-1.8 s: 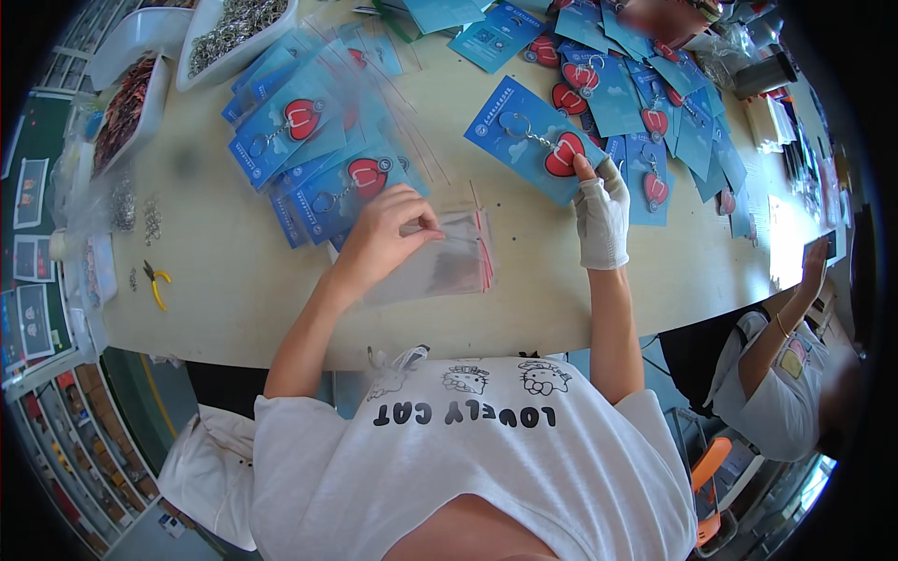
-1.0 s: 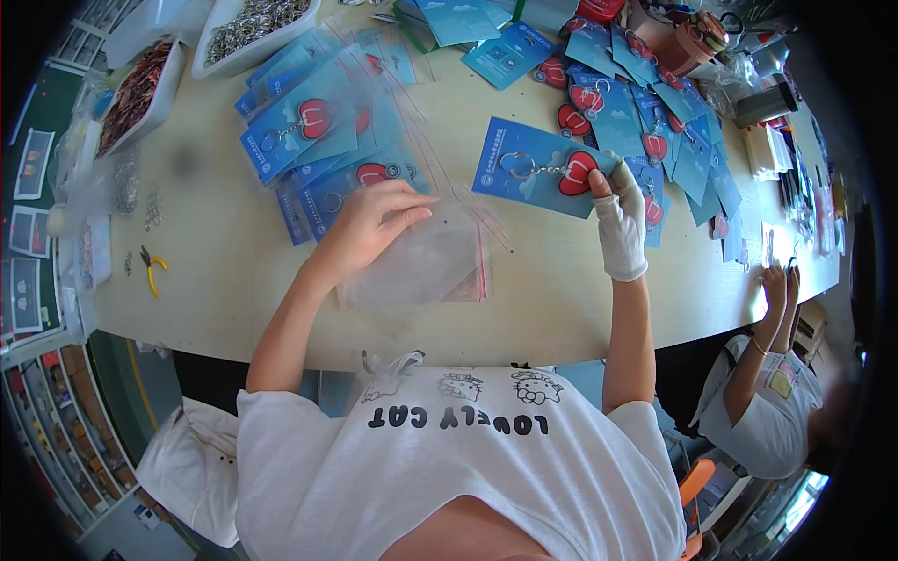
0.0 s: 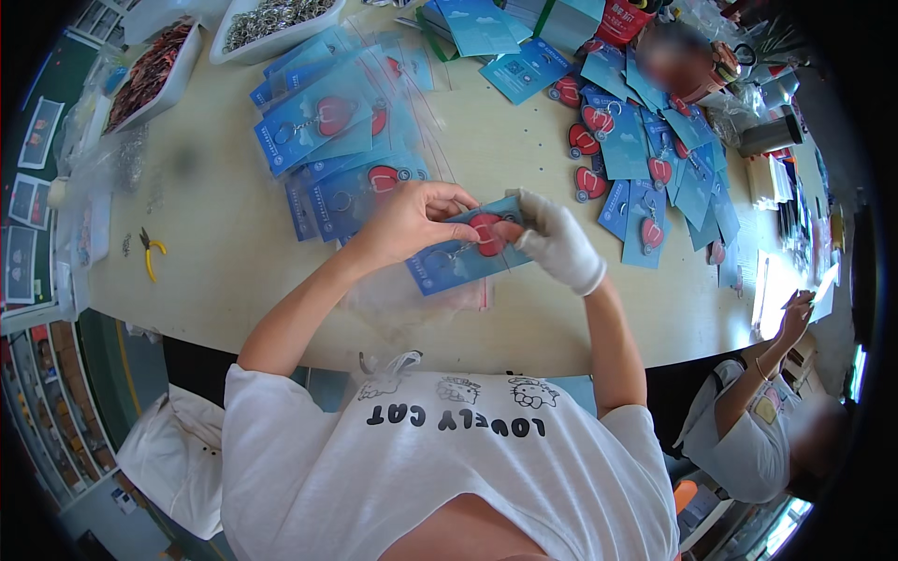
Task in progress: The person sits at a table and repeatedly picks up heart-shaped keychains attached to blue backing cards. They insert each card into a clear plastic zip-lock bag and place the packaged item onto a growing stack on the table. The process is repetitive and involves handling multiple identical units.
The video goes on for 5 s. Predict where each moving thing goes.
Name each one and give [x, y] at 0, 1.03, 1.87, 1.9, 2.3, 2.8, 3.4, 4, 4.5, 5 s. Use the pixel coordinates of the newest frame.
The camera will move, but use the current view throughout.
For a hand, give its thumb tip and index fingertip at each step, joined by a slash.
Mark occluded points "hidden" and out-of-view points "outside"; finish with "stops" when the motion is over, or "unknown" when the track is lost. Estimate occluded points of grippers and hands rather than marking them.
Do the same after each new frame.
blue card with heart keychain: [466, 248] [440, 271] [348, 210] stops
blue card with heart keychain: [616, 133] [616, 133] [585, 103] [583, 103] [511, 109] [565, 151] [550, 191] [561, 199] [488, 249] [455, 285]
clear zip-lock bag: [442, 257] [442, 269] [350, 209] stops
clear zip-lock bag: hidden hidden [470, 268] [470, 268] [470, 268] [440, 268] [433, 266] [436, 262] [450, 271] [452, 285]
left hand: [472, 236]/[476, 212] [454, 254]/[466, 207] [504, 43]/[543, 68] [511, 50]/[549, 75] [488, 80]/[507, 76] [456, 265]/[438, 230] [457, 251]/[446, 248] [469, 244]/[458, 241] [485, 256]/[483, 246] [487, 269]/[494, 245]
right hand: [510, 229]/[507, 208] [549, 213]/[559, 187] [550, 163]/[647, 118] [543, 165]/[641, 118] [493, 200]/[583, 134] [608, 183]/[591, 178] [599, 200]/[584, 196] [613, 199]/[600, 195] [530, 241]/[527, 224] [518, 281]/[511, 269]

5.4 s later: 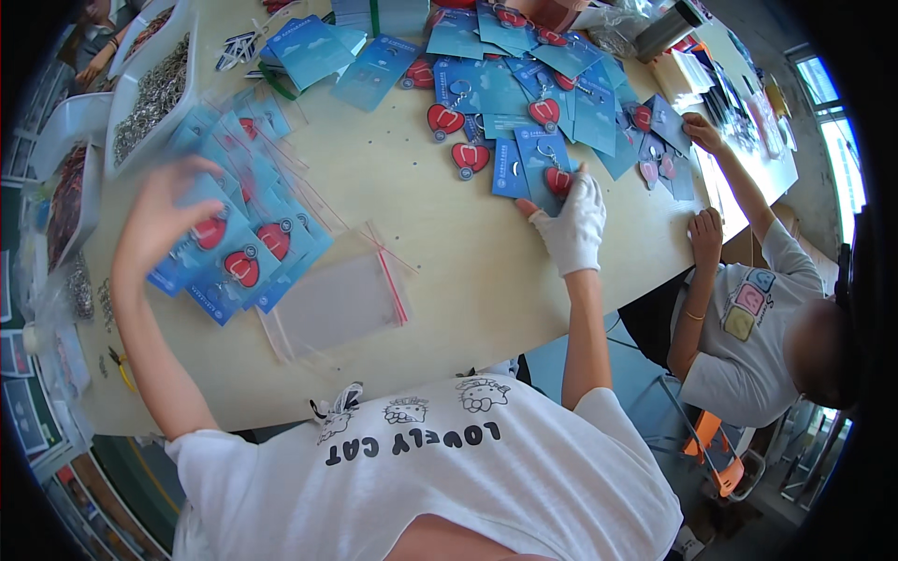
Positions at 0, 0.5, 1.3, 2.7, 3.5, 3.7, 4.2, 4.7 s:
blue card with heart keychain: [189, 241] [187, 213] stops
blue card with heart keychain: [547, 171] [503, 173] [354, 234] [474, 188] [441, 215] [427, 224] [392, 258] [360, 293]
clear zip-lock bag: [192, 238] [190, 210] stops
clear zip-lock bag: [334, 302] [334, 302] [334, 302] [335, 306] [327, 312] [328, 318] [337, 319] [360, 300]
left hand: [217, 209]/[217, 181] [329, 155]/[350, 140] [332, 230]/[338, 233] [362, 291]/[351, 284] [368, 272]/[366, 275] [374, 273]/[372, 273] [376, 294]/[380, 290] [376, 289]/[379, 288]
right hand: [527, 200]/[584, 162] [499, 233]/[550, 161] [377, 284]/[373, 259] [518, 185]/[503, 207] [495, 179]/[500, 197] [475, 187]/[487, 202] [446, 218]/[451, 228] [417, 245]/[421, 237]

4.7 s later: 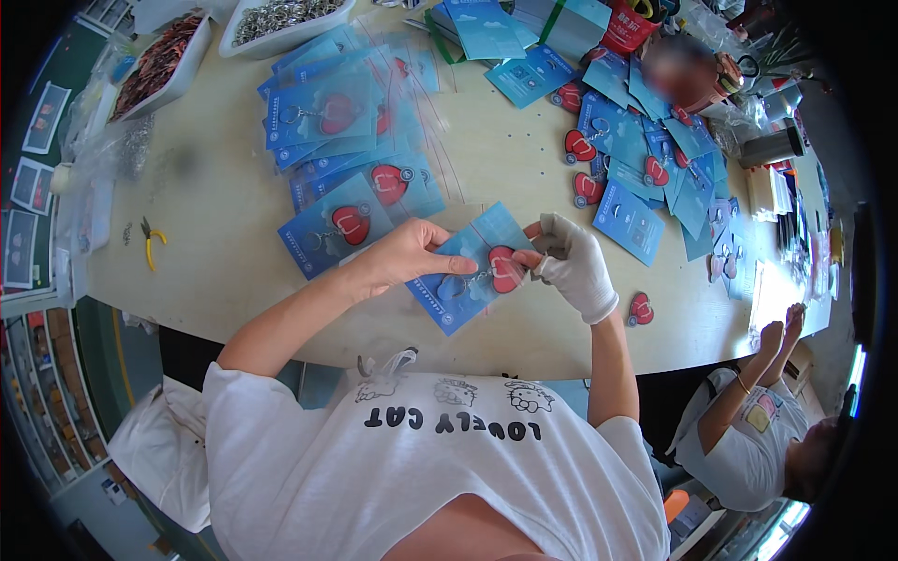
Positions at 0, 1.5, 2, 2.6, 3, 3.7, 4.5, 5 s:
blue card with heart keychain: [334, 227] [332, 229] [371, 163] [388, 168] stops
blue card with heart keychain: [321, 115] [321, 115] [342, 68] [326, 74] stops
blue card with heart keychain: [471, 268] [337, 54] hidden hidden hidden hidden hidden hidden
blue card with heart keychain: [629, 222] [629, 222] [629, 222] [630, 221] [626, 233] [555, 151] [554, 198] [550, 205]
clear zip-lock bag: [338, 224] [335, 227] [374, 164] [392, 167] stops
clear zip-lock bag: [326, 115] [326, 115] [347, 67] [331, 73] stops
clear zip-lock bag: [456, 275] [341, 54] hidden hidden hidden hidden hidden hidden
left hand: [475, 271]/[472, 272] [346, 64]/[345, 24] [366, 180]/[367, 113] [468, 210]/[502, 177] [629, 200]/[633, 171] [519, 121]/[510, 131] [435, 264]/[431, 247] [424, 238]/[431, 222]
right hand: [522, 247]/[525, 242] [383, 238]/[348, 215] [405, 171]/[382, 129] [628, 259]/[645, 220] [643, 248]/[647, 224] [557, 195]/[549, 177] [586, 229]/[581, 215] [583, 231]/[577, 219]

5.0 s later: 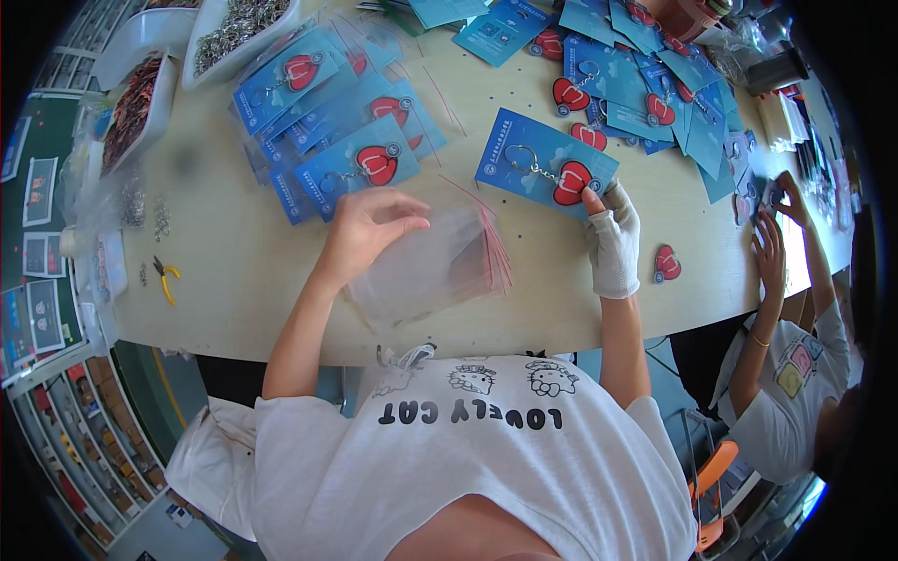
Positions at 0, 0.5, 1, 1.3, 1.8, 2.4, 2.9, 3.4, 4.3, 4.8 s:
blue card with heart keychain: [547, 165] [524, 185] [491, 215] [464, 259] [422, 271] [272, 138] [289, 137] stops
blue card with heart keychain: hidden hidden hidden [636, 122] [636, 122] [636, 124] [646, 133] [633, 155] [609, 141] [569, 158]
clear zip-lock bag: [418, 258] [419, 259] [431, 257] [450, 266] [421, 268] [274, 135] [293, 135] stops
clear zip-lock bag: hidden hidden hidden hidden hidden [443, 265] [443, 265] [443, 265] [443, 265] [423, 252]
left hand: [421, 223]/[426, 205] [441, 218]/[442, 210] [466, 233]/[467, 216] [482, 243]/[484, 222] [461, 244]/[470, 214] [379, 80]/[388, 40] [597, 123]/[587, 90] [599, 138]/[605, 91] [503, 192]/[481, 150] [446, 266]/[441, 210]
right hand: [590, 189]/[582, 175] [576, 185]/[567, 165] [528, 198]/[531, 170] [514, 222]/[520, 216] [509, 264]/[505, 238] [649, 126]/[674, 97] [625, 176]/[627, 137] [663, 176]/[670, 157] [654, 170]/[626, 170] [620, 171]/[601, 170]

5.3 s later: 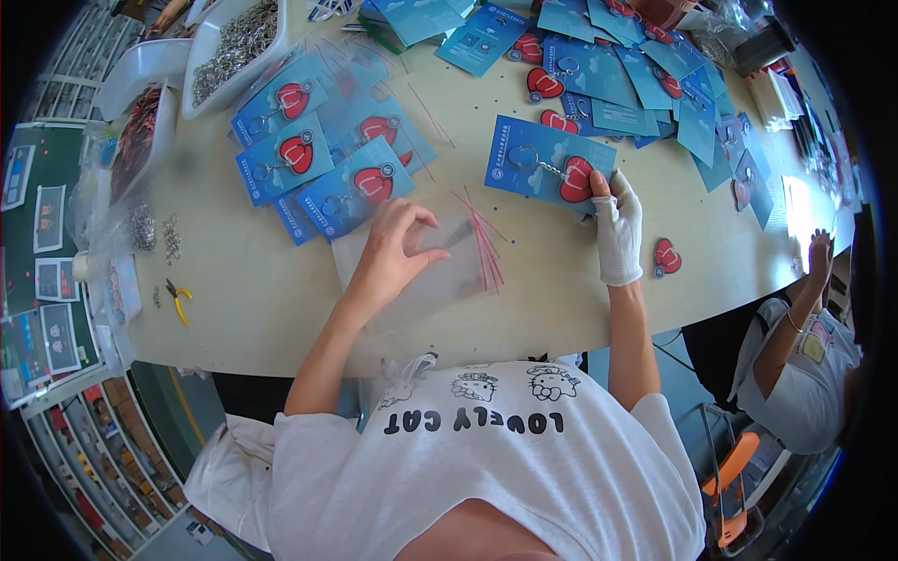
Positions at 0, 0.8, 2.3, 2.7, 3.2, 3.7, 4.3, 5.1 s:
blue card with heart keychain: [550, 165] [545, 168] [461, 234] [458, 249] [460, 248] [430, 243] [277, 82] hidden
clear zip-lock bag: [418, 264] [419, 261] [444, 246] [448, 255] [457, 254] [428, 249] [272, 80] hidden
left hand: [446, 257]/[430, 222] [431, 222]/[424, 217] [477, 229]/[473, 224] [491, 232]/[491, 223] [516, 232]/[498, 223] [494, 225]/[490, 198] [299, 74]/[286, 43] [390, 48]/[408, 49]
right hand: [596, 170]/[584, 175] [586, 176]/[582, 181] [524, 207]/[524, 195] [537, 219]/[537, 209] [539, 227]/[529, 220] [505, 243]/[492, 231] [445, 37]/[439, 22] [491, 19]/outside

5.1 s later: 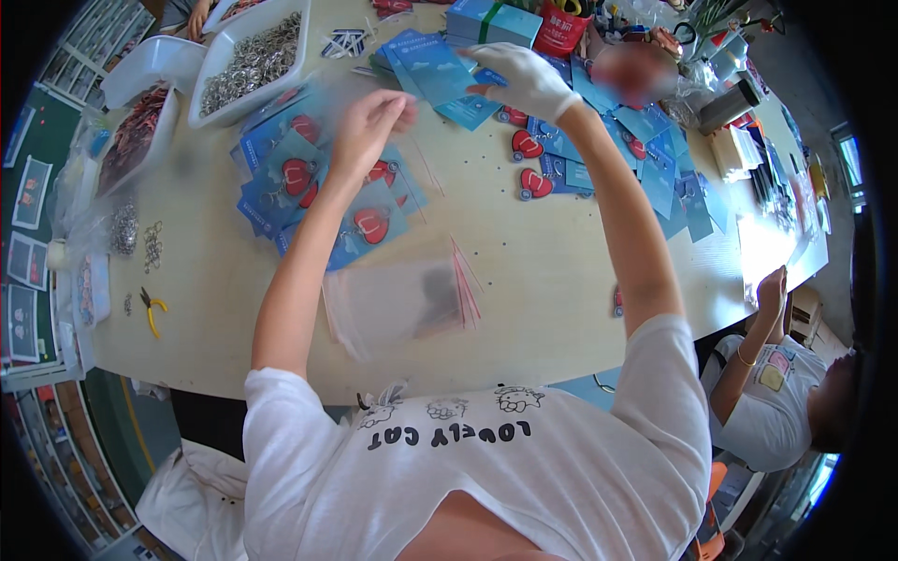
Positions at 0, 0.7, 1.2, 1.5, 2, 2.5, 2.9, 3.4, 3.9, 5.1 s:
blue backing card: [431, 67] [453, 98] [506, 237] [502, 245] [466, 237] [471, 223] [454, 208] [441, 203] [440, 195] [479, 212]
red heart keychain: [619, 300] [619, 300] [619, 300] [612, 271] [577, 280] [535, 272] [496, 351] [496, 351] [559, 279] [469, 230]
left hand: [398, 98]/[412, 101] [415, 95]/[425, 102] [465, 213]/[469, 197] [466, 224]/[470, 209] [434, 220]/[437, 206] [458, 209]/[457, 203] [438, 186]/[437, 185] [415, 186]/[413, 178] [415, 179]/[414, 169] [476, 197]/[478, 190]
right hand: [486, 81]/[470, 51] [477, 136]/[463, 114] [635, 313]/[652, 290] [606, 291]/[618, 264] [579, 296]/[579, 271] [563, 273]/[560, 266] [506, 219]/[505, 208] [532, 383]/[529, 350] [572, 297]/[580, 286] [527, 214]/[522, 202]

